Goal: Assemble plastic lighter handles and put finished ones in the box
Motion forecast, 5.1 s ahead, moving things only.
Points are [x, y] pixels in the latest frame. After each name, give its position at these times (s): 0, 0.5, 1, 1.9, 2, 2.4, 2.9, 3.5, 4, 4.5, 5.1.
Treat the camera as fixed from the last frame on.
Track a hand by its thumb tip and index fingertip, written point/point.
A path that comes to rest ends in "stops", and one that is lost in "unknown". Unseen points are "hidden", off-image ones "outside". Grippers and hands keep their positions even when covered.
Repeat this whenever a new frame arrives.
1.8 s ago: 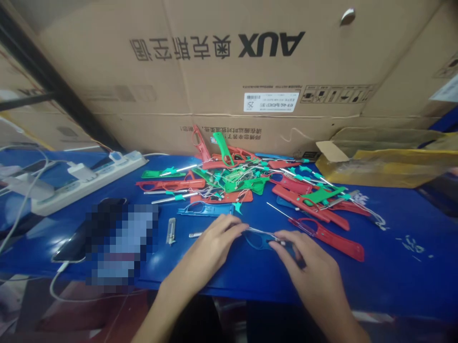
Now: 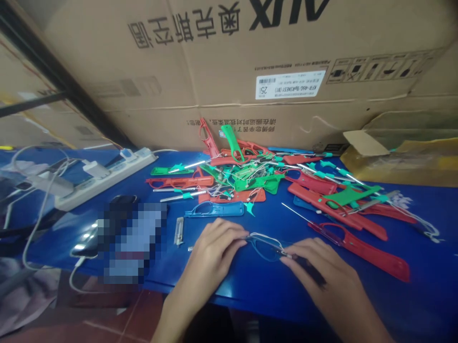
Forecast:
metal lighter tube with green clip and white wires: [248, 236] [251, 239] [257, 240] [264, 249] [264, 249] [265, 249] [257, 249] [252, 240] [257, 243] [260, 249] [253, 251]
left hand: [245, 241]/[252, 238] [246, 243]/[255, 241] [243, 248]/[264, 234] [241, 252]/[267, 249] [240, 252]/[266, 248] [242, 253]/[269, 247] [245, 253]/[267, 239] [252, 247]/[262, 236] [252, 248]/[265, 244] [255, 260]/[270, 254] [248, 258]/[260, 249]
right hand: [287, 256]/[285, 257] [291, 251]/[289, 251] [292, 258]/[285, 233] [292, 260]/[287, 253] [292, 260]/[286, 253] [288, 264]/[281, 258] [289, 262]/[283, 262] [287, 255]/[280, 250] [278, 248]/[286, 251] [281, 247]/[285, 252] [280, 259]/[281, 257]

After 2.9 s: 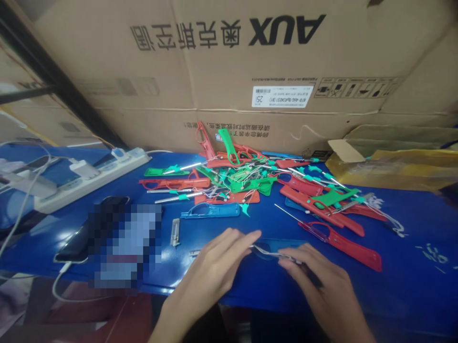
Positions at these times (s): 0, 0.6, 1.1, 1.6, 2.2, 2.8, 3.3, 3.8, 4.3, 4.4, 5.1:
metal lighter tube with green clip and white wires: [253, 247] [248, 239] [252, 241] [255, 246] [249, 249] [244, 244] [243, 244] [244, 244] [243, 244] [242, 243] [250, 243]
left hand: [242, 251]/[263, 237] [248, 245]/[258, 234] [249, 246]/[260, 242] [251, 257]/[265, 250] [244, 255]/[256, 246] [245, 248]/[248, 245] [242, 245]/[246, 241] [241, 246]/[249, 240] [244, 247]/[247, 238] [248, 248]/[250, 235] [259, 246]/[261, 241]
right hand: [282, 257]/[277, 257] [280, 251]/[274, 247] [272, 246]/[278, 249] [274, 244]/[278, 249] [274, 255]/[274, 254] [271, 255]/[270, 258] [273, 255]/[267, 251] [274, 250]/[272, 251] [290, 258]/[281, 250] [287, 262]/[279, 249] [287, 256]/[279, 252]

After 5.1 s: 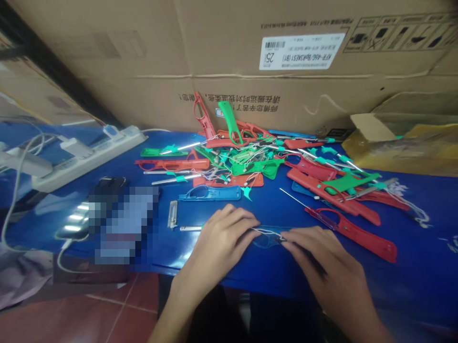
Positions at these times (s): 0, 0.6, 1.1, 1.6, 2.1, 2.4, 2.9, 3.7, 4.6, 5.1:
metal lighter tube with green clip and white wires: [250, 229] [249, 225] [249, 224] [247, 223] [252, 228] [250, 236] [233, 237] [236, 252] [246, 244] [250, 242]
blue plastic lighter handle shell: [273, 233] [272, 227] [272, 226] [269, 220] [273, 231] stops
left hand: [260, 232]/[262, 227] [254, 225]/[258, 225] [253, 225]/[255, 226] [255, 230]/[260, 217] [250, 222]/[254, 224] [246, 225]/[251, 229] [237, 247]/[242, 223] [236, 254]/[242, 254] [243, 249]/[250, 247] [245, 247]/[252, 240]
right hand: [291, 245]/[282, 240] [282, 252]/[277, 246] [277, 245]/[274, 236] [276, 240]/[268, 231] [272, 246]/[265, 240] [270, 247]/[264, 244] [272, 247]/[264, 242] [272, 248]/[264, 246] [277, 252]/[276, 251] [291, 253]/[280, 245]

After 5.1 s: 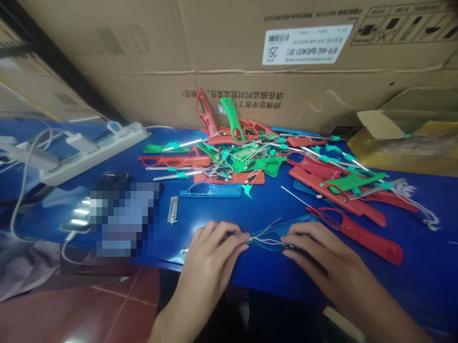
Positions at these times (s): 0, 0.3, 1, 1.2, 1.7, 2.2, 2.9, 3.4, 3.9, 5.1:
metal lighter tube with green clip and white wires: [249, 239] [249, 241] [250, 236] [251, 233] [253, 228] stops
left hand: [243, 244]/[251, 238] [243, 243]/[253, 238] [245, 239]/[254, 232] [245, 237]/[255, 230] [250, 229]/[260, 227] [250, 229]/[261, 226] [251, 230]/[262, 225] [253, 232]/[262, 226] [252, 231]/[263, 226] [254, 230]/[259, 223]
right hand: [290, 252]/[279, 244] [282, 255]/[277, 241] [283, 250]/[278, 239] [285, 250]/[279, 236] [293, 229]/[276, 223] [288, 219]/[277, 221] [296, 247]/[286, 243] [294, 234]/[291, 230] [295, 242]/[287, 239] [309, 250]/[291, 242]

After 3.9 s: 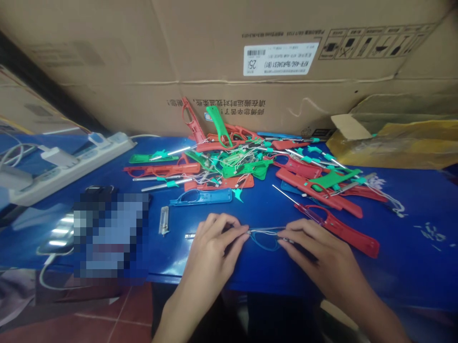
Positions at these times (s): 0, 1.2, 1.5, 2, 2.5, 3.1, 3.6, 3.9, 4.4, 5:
metal lighter tube with green clip and white wires: [248, 232] [248, 231] [241, 233] [242, 232] [244, 233] [243, 236] [240, 233] stops
left hand: [245, 234]/[255, 228] [247, 233]/[252, 225] [269, 231]/[271, 224] [267, 227]/[276, 226] [267, 232]/[275, 227] [269, 228]/[274, 228] [268, 226]/[277, 222] [267, 227]/[277, 220] [267, 227]/[275, 223] [268, 236]/[273, 221]
right hand: [286, 241]/[278, 239] [299, 247]/[282, 241] [298, 247]/[281, 241] [298, 246]/[279, 241] [298, 246]/[280, 241] [294, 250]/[279, 237] [289, 249]/[274, 232] [290, 249]/[275, 233] [289, 250]/[275, 233] [286, 250]/[276, 234]

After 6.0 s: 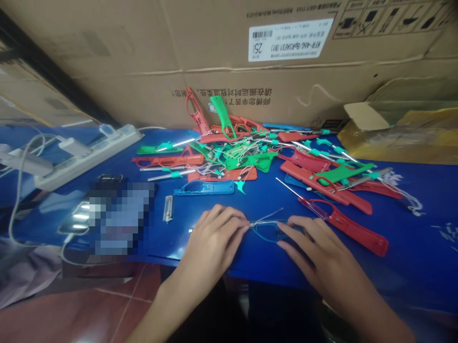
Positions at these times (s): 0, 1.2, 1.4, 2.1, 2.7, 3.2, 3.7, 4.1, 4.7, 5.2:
blue plastic lighter handle shell: [277, 230] [282, 227] [286, 228] [290, 226] [286, 228] [284, 223] stops
small green plastic trigger: [240, 186] [240, 186] [243, 185] [300, 244] [275, 229] [270, 224] [269, 225] [270, 226] [272, 226] [272, 223]
left hand: [246, 228]/[252, 230] [239, 201]/[245, 189] [242, 196]/[249, 190] [300, 250]/[301, 246] [266, 225]/[269, 226] [262, 220]/[261, 223] [257, 218]/[257, 223] [260, 220]/[261, 225] [265, 220]/[265, 224] [265, 218]/[266, 221]
right hand: [285, 244]/[276, 226] [288, 242]/[283, 225] [299, 241]/[293, 229] [310, 249]/[299, 237] [291, 237]/[287, 226] [293, 231]/[283, 227] stops

